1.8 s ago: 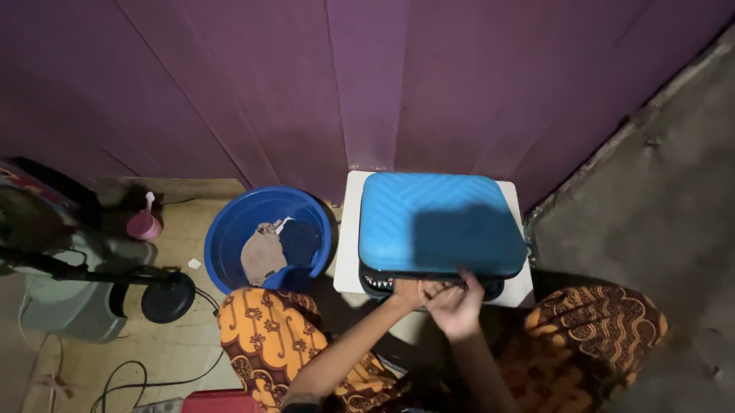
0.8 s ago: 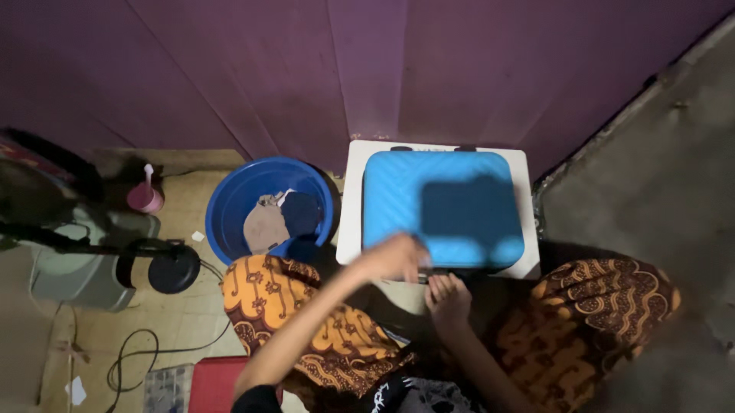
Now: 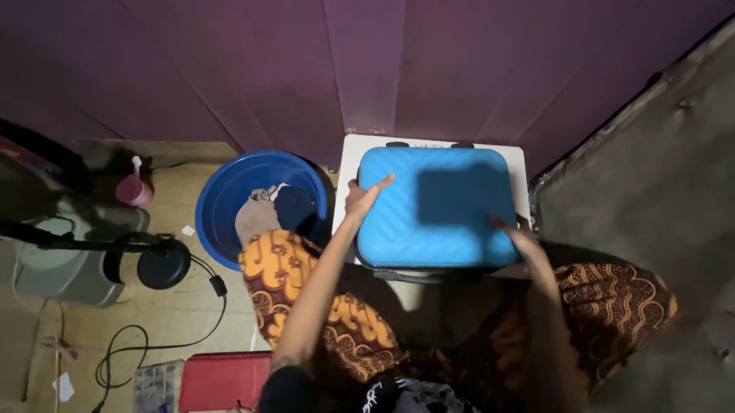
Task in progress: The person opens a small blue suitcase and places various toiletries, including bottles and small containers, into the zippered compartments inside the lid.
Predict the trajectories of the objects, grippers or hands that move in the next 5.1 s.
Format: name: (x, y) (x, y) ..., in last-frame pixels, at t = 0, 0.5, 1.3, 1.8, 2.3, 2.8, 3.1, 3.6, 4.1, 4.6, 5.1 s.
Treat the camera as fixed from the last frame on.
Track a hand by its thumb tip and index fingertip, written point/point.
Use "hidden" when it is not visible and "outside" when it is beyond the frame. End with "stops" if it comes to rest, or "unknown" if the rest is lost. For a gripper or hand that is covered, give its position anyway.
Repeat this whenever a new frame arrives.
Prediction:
small blue suitcase: (435, 211) (439, 204) (442, 175) (447, 169) (446, 174) (444, 175) (444, 174) (444, 176) (443, 176) (448, 175) (450, 167)
left hand: (392, 177)/(349, 180) (396, 209)/(378, 210) (399, 179)/(379, 180) (407, 175)/(360, 166) (432, 164)/(402, 128) (431, 163)/(426, 137) (433, 166)/(430, 141) (418, 164)/(376, 143) (404, 165)/(366, 161) (387, 139)/(368, 143) (403, 144)/(372, 103)
right hand: (494, 214)/(503, 210) (499, 223)/(505, 214) (497, 190)/(508, 190) (495, 183)/(514, 189) (500, 170)/(521, 154) (474, 173)/(495, 149) (463, 170)/(484, 153) (484, 167)/(515, 165) (488, 178)/(514, 191) (524, 173)/(540, 176) (545, 140)/(566, 106)

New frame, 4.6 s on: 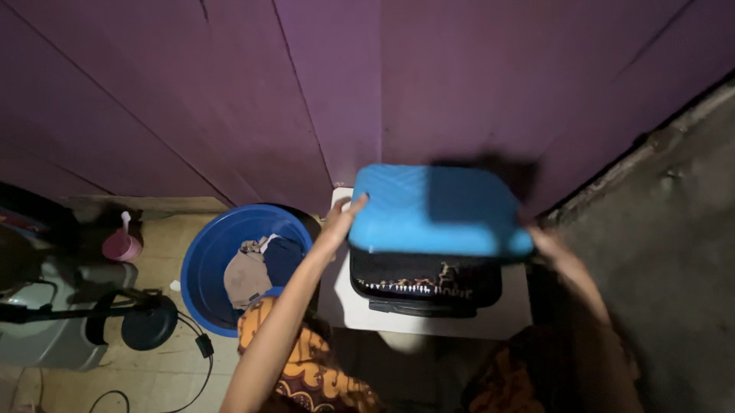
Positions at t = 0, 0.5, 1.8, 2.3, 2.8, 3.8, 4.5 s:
small blue suitcase: (432, 233) (430, 229) (430, 225) (423, 220) (430, 219) (428, 219) (425, 222)
left hand: (366, 200)/(351, 199) (379, 208)/(351, 163) (374, 148)/(353, 143) (336, 138)/(330, 131) (348, 143)/(342, 131) (341, 141)/(338, 127) (348, 145)/(342, 131)
right hand: (511, 231)/(530, 232) (529, 201)/(548, 170) (527, 137)/(524, 127) (451, 179)/(463, 162) (361, 204)/(365, 204) (364, 176)/(363, 179) (386, 134)/(386, 137)

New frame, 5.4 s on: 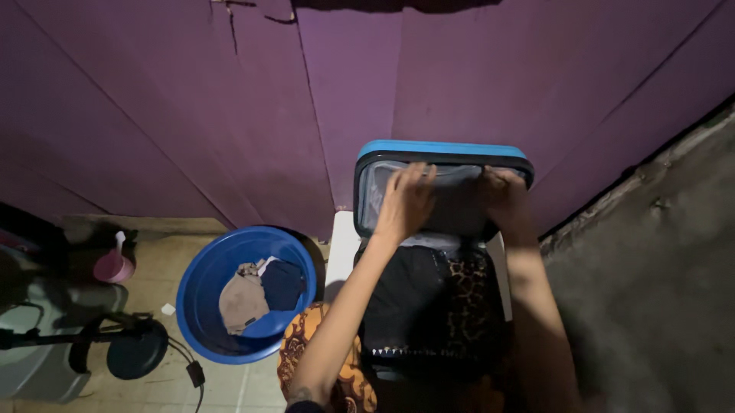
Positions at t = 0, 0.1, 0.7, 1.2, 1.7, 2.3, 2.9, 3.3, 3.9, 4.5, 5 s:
light blue cream jar: hidden hidden hidden hidden (417, 219) (417, 219) (429, 224) (434, 223) (530, 235) (487, 241) (494, 237)
left hand: (431, 194)/(432, 171) (428, 196)/(428, 168) (416, 192)/(422, 186) (404, 211)/(407, 205) (398, 285)/(410, 283) (426, 335)/(414, 320) (415, 226)/(422, 210) (414, 226)/(416, 212) (464, 246)/(452, 229) (428, 312)/(433, 260) (434, 261)/(433, 251)
right hand: (490, 174)/(501, 181) (484, 190)/(492, 180) (504, 174)/(498, 177) (513, 198)/(504, 203) (496, 235)/(493, 240) (458, 255)/(472, 236) (466, 248)/(467, 240) (490, 235)/(496, 225) (532, 242)/(528, 238) (488, 244)/(491, 243) (507, 224)/(507, 224)

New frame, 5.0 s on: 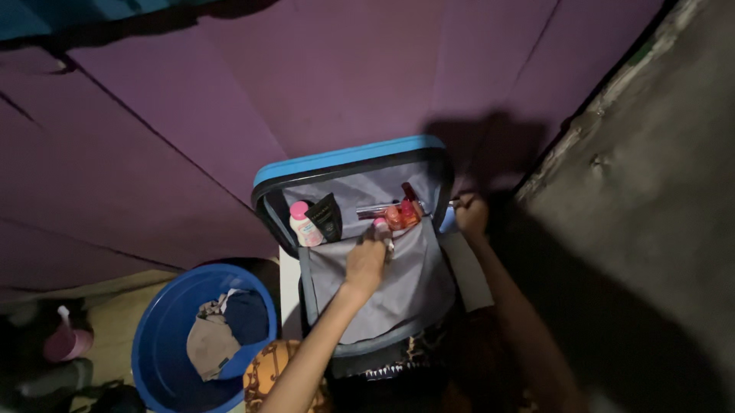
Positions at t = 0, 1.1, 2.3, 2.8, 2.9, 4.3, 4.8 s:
small pink bottle with white cap: (382, 233) (473, 199) (458, 205) stops
small peach bottle: (393, 216) (393, 216) (393, 216) (393, 216) (393, 216) (458, 226) (465, 215)
left hand: (388, 260)/(386, 249) (390, 231)/(380, 221) (378, 242)/(368, 226) (364, 227)/(358, 207) (363, 229)/(359, 212) (381, 243)/(367, 214) (380, 252)/(361, 216)
right hand: (458, 198)/(460, 197) (460, 207)/(468, 198) (458, 206)/(465, 202) (451, 204)/(467, 192) (459, 202)/(476, 188) (472, 200)/(480, 198) (465, 208)/(473, 208)

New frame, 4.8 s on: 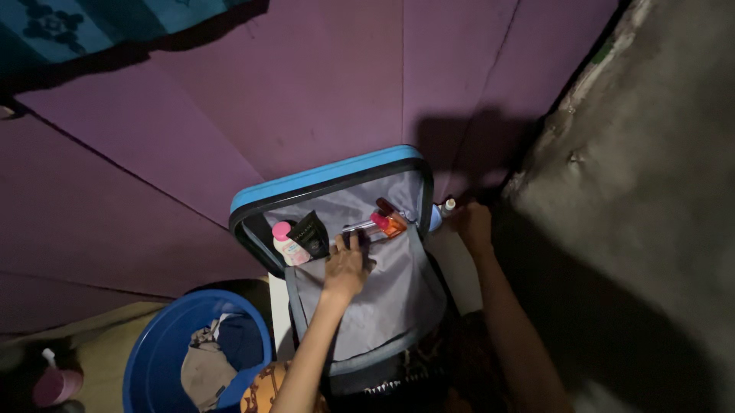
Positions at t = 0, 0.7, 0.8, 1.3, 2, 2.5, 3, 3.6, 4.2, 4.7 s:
orange bottle with pink cap: (389, 224) (389, 224) (389, 224) (377, 229) (454, 230) (455, 226) (451, 224) (457, 229) stops
red and pink lip tint tube: (388, 209) (388, 209) (388, 209) (388, 209) (388, 209) (388, 209) (387, 240) (422, 234) (484, 244) (484, 242)
left hand: (372, 265)/(351, 230) (366, 262)/(349, 235) (366, 263)/(353, 241) (374, 277)/(365, 257) (377, 279)/(366, 251) (379, 275)/(366, 252) (361, 250)/(352, 236) (386, 247)/(371, 234) (364, 246)/(362, 236) (357, 242)/(349, 234)
right hand: (454, 213)/(462, 212) (454, 207)/(465, 205) (451, 209)/(459, 203) (376, 236)/(372, 219) (457, 229)/(466, 226) (449, 213)/(456, 220) (451, 215)/(469, 215) (390, 249)/(386, 233) (468, 245)/(474, 240) (459, 234)/(468, 236)

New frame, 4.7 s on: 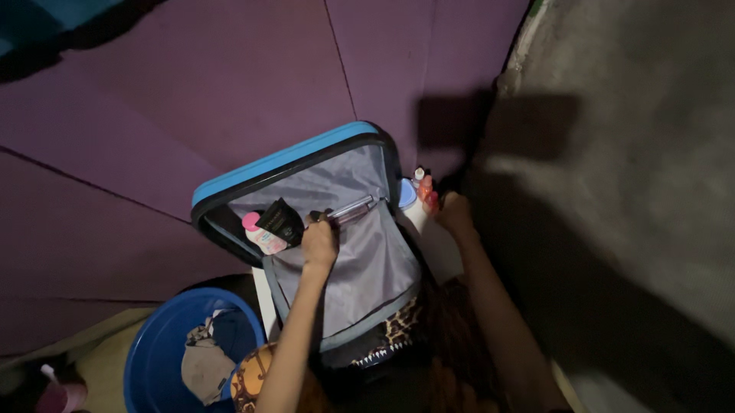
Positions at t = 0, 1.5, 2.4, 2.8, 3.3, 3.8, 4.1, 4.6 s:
dark red lip gloss with silver cap: (351, 213) (354, 225) (452, 221) (448, 215) (446, 214) (444, 220) (444, 222) (449, 230)
slim silver cosmetic pen: (350, 205) (350, 205) (350, 205) (350, 205) (350, 205) (353, 210) (341, 209) (378, 234)
left hand: (334, 227)/(325, 219) (351, 228)/(339, 221) (360, 234)/(349, 221) (360, 236)/(348, 225) (343, 228)/(334, 216) (334, 227)/(336, 209) (340, 217)/(333, 202) (385, 246)/(378, 227)
right hand: (434, 204)/(442, 205) (384, 225)/(395, 201) (448, 221)/(455, 214) (446, 218)/(450, 212) (444, 226)/(452, 215) (440, 214)/(452, 216) (451, 224)/(461, 213) (379, 250)/(382, 223)

